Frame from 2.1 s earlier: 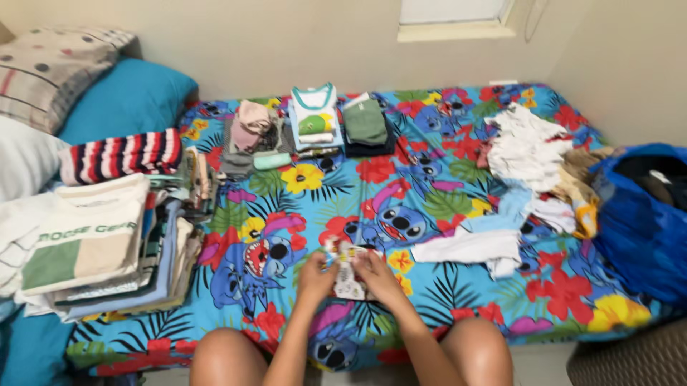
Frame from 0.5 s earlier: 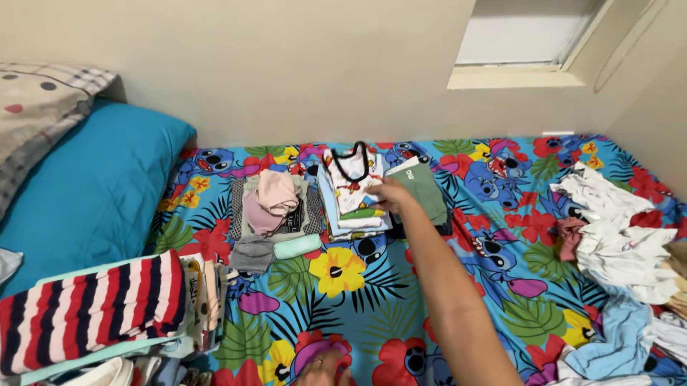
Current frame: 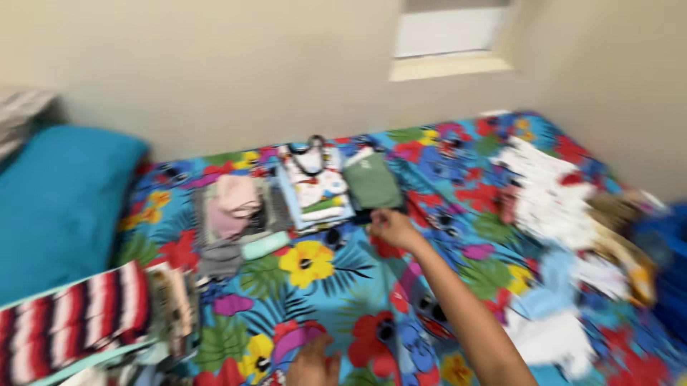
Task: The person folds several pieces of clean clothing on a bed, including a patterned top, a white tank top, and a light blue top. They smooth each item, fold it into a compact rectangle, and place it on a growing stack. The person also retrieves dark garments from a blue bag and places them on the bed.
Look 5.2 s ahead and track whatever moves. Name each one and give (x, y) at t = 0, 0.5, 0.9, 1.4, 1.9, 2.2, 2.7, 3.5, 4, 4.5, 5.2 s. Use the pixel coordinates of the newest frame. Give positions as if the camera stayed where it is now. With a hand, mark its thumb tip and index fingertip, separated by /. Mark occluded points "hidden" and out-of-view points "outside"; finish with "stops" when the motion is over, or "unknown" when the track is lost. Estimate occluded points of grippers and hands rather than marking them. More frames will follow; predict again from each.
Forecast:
white tank top with blue trim: (550, 338) (516, 333) (518, 328) (614, 303) (417, 365) (419, 384) outside outside (416, 362) outside outside
left hand: (338, 347)/(329, 331) (368, 367)/(360, 348) (360, 383)/(354, 363) (383, 377)/(376, 355) (411, 378)/(407, 359) (423, 380)/(417, 371) (422, 384)/(420, 375) outside/(417, 371) (350, 366)/(350, 350) outside/(415, 359) (403, 378)/(395, 357)
right hand: (369, 225)/(376, 218) (513, 304)/(553, 295) (542, 309)/(559, 306) (681, 314)/(666, 283) (447, 333)/(457, 312) (430, 370)/(428, 357) outside/(423, 382) (432, 372)/(422, 358) (469, 316)/(452, 313) outside (457, 349)/(443, 322)

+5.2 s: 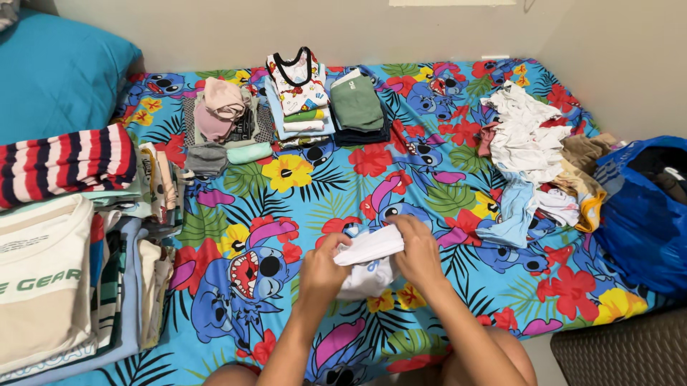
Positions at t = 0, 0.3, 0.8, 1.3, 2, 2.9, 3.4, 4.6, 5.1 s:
white tank top with blue trim: (367, 262) (367, 294) (364, 272) (401, 269) (367, 260) (352, 275) (374, 289) (362, 354) (366, 308)
left hand: (350, 262)/(346, 245) (327, 256)/(331, 241) (344, 268)/(334, 234) (362, 264)/(357, 257) (277, 234)/(299, 221) (345, 296)/(359, 237) (312, 280)/(318, 255) (351, 290)/(355, 263) (317, 294)/(307, 276)
right hand: (399, 244)/(390, 221) (382, 274)/(368, 251) (389, 251)/(373, 247) (421, 237)/(387, 233) (421, 232)/(416, 223) (363, 293)/(357, 294) (476, 261)/(446, 238) (364, 322)/(359, 280) (400, 232)/(390, 221)

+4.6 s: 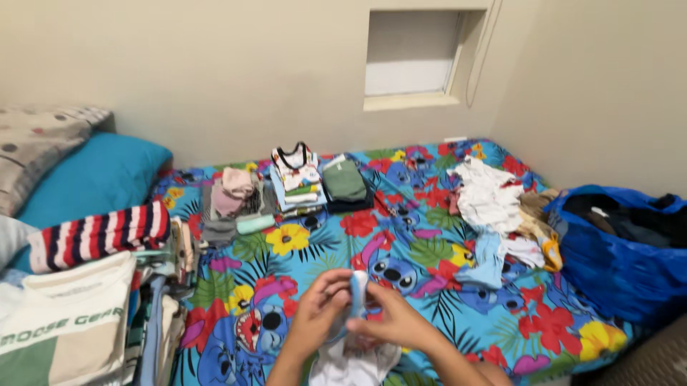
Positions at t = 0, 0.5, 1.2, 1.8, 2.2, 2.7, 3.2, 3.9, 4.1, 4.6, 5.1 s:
white tank top with blue trim: (355, 345) (359, 313) (377, 287) (340, 313) (356, 296) (357, 301) (358, 300) (359, 322) (350, 316) (360, 320) (362, 282)
left hand: (343, 290)/(346, 271) (321, 317)/(312, 304) (320, 281)/(331, 283) (341, 300)/(351, 284) (323, 307)/(319, 300) (288, 310)/(278, 301) (282, 320)/(285, 304) (250, 324)/(276, 308) (242, 324)/(264, 307) (252, 312)/(256, 300) (287, 227)/(295, 215)
right hand: (356, 319)/(351, 288) (380, 247)/(372, 240) (434, 238)/(427, 226) (354, 281)/(353, 266) (394, 240)/(392, 230) (440, 254)/(426, 249) (430, 258)/(413, 241) (440, 267)/(426, 260) (438, 274)/(443, 265) (466, 298)/(451, 287) (435, 221)/(433, 210)

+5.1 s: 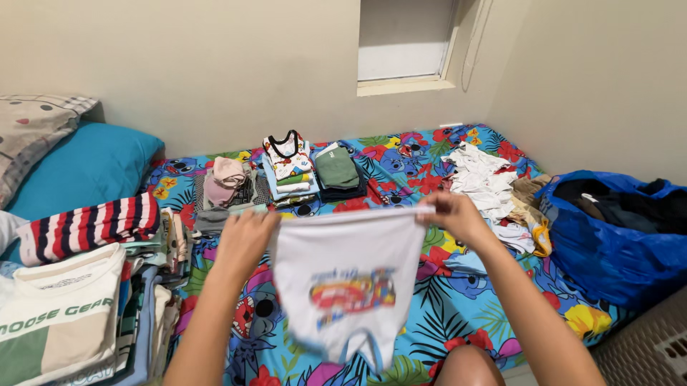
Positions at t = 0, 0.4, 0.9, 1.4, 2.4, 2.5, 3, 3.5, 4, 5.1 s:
white tank top with blue trim: (346, 281) (366, 210) (335, 287) (340, 285) (330, 275) (330, 273) (335, 279) (331, 293) (328, 292) (336, 293)
left hand: (269, 228)/(276, 216) (289, 171)/(290, 167) (272, 299)/(267, 284) (318, 351)/(320, 341) (301, 318)/(277, 295) (295, 311)/(275, 293) (287, 321)/(279, 299) (287, 315)/(274, 297) (286, 323)/(283, 317) (331, 342)/(323, 313)
right hand: (417, 217)/(416, 207) (405, 256)/(399, 242) (330, 358)/(321, 349) (392, 307)/(383, 298) (398, 272)/(406, 265) (400, 270)/(404, 262) (417, 269)/(428, 275) (385, 284)/(388, 279) (372, 296)/(371, 286) (368, 328)/(358, 298)

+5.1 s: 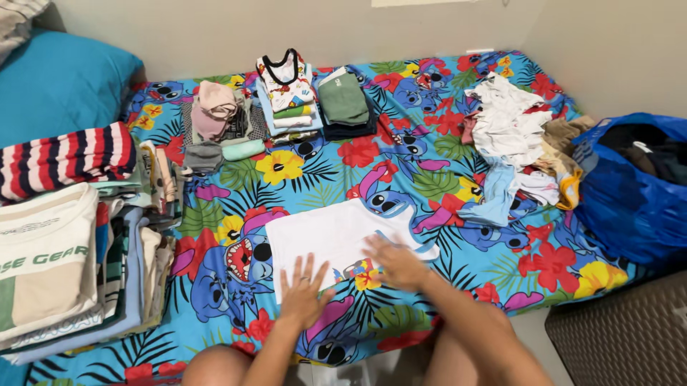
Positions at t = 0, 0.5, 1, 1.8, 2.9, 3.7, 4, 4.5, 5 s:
white tank top with blue trim: (341, 242) (342, 242) (334, 245) (353, 253) (339, 257) (331, 249) (342, 247) (345, 250) (339, 256)
left hand: (334, 291)/(327, 261) (300, 248)/(295, 242) (282, 229)/(286, 221) (330, 260)/(329, 240) (296, 267)/(282, 264) (329, 248)/(313, 226) (325, 254)/(328, 243) (322, 272)/(321, 255) (342, 269)/(338, 244)
right hand: (373, 278)/(365, 248) (420, 233)/(415, 221) (361, 207)/(355, 199) (342, 267)/(337, 240) (385, 226)/(388, 216) (353, 226)/(340, 236) (353, 237)/(351, 232) (368, 242)/(379, 220) (342, 264)/(340, 238)

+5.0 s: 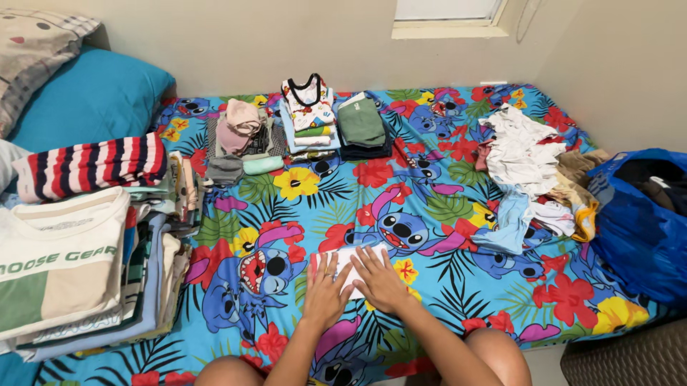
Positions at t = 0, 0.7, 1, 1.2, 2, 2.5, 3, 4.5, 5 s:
white tank top with blue trim: (349, 271) (349, 271) (352, 267) (353, 268) (365, 280) (342, 285) (335, 262) (312, 100) (311, 98)
left hand: (353, 286)/(350, 261) (329, 280)/(302, 269) (330, 269)/(317, 265) (344, 265)/(337, 261) (317, 270)/(335, 278) (324, 269)/(321, 256) (295, 238)/(311, 240) (315, 238)/(321, 235) (324, 240)/(332, 239)
right hand: (353, 281)/(352, 255) (367, 281)/(372, 248) (359, 272)/(367, 261) (379, 248)/(361, 262) (383, 267)/(365, 257) (355, 301)/(345, 278) (349, 273)/(343, 254) (336, 121)/(344, 117) (417, 188)/(431, 176)

